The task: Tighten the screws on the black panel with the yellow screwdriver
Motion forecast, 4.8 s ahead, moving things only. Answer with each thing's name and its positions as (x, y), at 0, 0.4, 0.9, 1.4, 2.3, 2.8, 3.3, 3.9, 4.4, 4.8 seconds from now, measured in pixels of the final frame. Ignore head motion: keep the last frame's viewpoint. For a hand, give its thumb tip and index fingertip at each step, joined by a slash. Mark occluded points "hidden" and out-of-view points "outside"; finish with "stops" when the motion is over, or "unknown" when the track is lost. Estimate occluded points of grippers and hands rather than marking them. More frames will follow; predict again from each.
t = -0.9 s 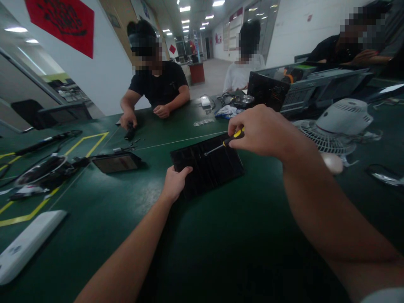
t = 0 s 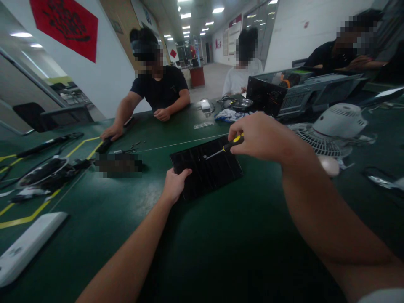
right hand: (235, 145)/(229, 142) (238, 142)/(228, 139) (235, 143)/(225, 140) (232, 142)/(239, 146) (238, 143)/(230, 137) (237, 143)/(230, 139) (232, 146)/(234, 142) (238, 147)/(238, 141) (230, 145)/(237, 143) (229, 146)/(236, 145)

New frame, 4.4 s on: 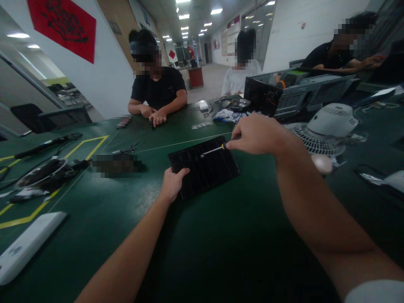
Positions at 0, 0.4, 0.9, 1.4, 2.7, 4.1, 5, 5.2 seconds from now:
right hand: (227, 145)/(233, 143) (226, 147)/(233, 146) (226, 146)/(235, 147) (232, 153)/(230, 145) (232, 147)/(230, 143) (233, 147)/(236, 148) (229, 148)/(232, 148) (229, 147)/(231, 148)

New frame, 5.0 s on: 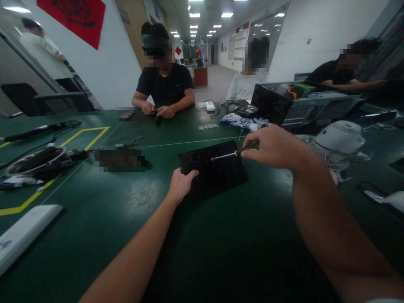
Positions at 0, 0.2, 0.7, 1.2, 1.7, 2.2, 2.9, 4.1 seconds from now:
yellow and black screwdriver: (236, 153) (236, 152) (237, 153) (237, 153) (234, 151) (238, 145) (236, 150) (235, 152)
right hand: (243, 153)/(244, 152) (243, 152)/(243, 153) (243, 152)/(245, 153) (243, 153)/(244, 151) (241, 150)/(243, 148) (247, 150)/(247, 144) (252, 147)/(241, 146) (246, 152)/(241, 149)

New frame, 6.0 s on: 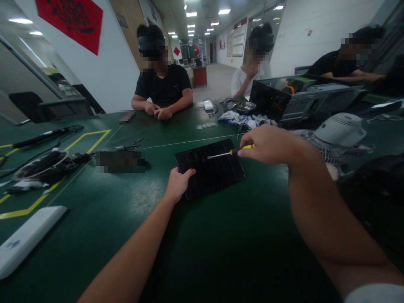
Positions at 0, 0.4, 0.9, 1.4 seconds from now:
right hand: (238, 153)/(241, 152) (241, 149)/(240, 143) (241, 146)/(241, 144) (236, 148)/(240, 147)

